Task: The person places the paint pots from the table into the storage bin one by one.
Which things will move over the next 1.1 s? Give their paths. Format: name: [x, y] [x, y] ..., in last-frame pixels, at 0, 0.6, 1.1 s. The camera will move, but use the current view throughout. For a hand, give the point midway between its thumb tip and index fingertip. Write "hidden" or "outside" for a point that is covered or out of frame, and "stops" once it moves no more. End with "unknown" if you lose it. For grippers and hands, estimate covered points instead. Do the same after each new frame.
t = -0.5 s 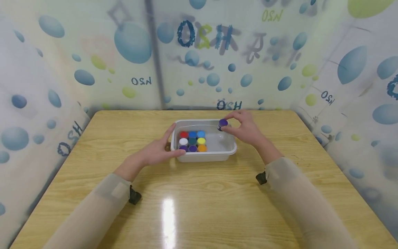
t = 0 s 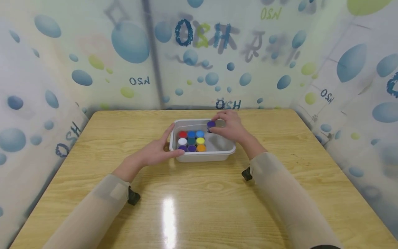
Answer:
purple-lidded paint pot: [211, 126] [210, 133] [209, 135]
right hand: [208, 126] [206, 133] [206, 135]

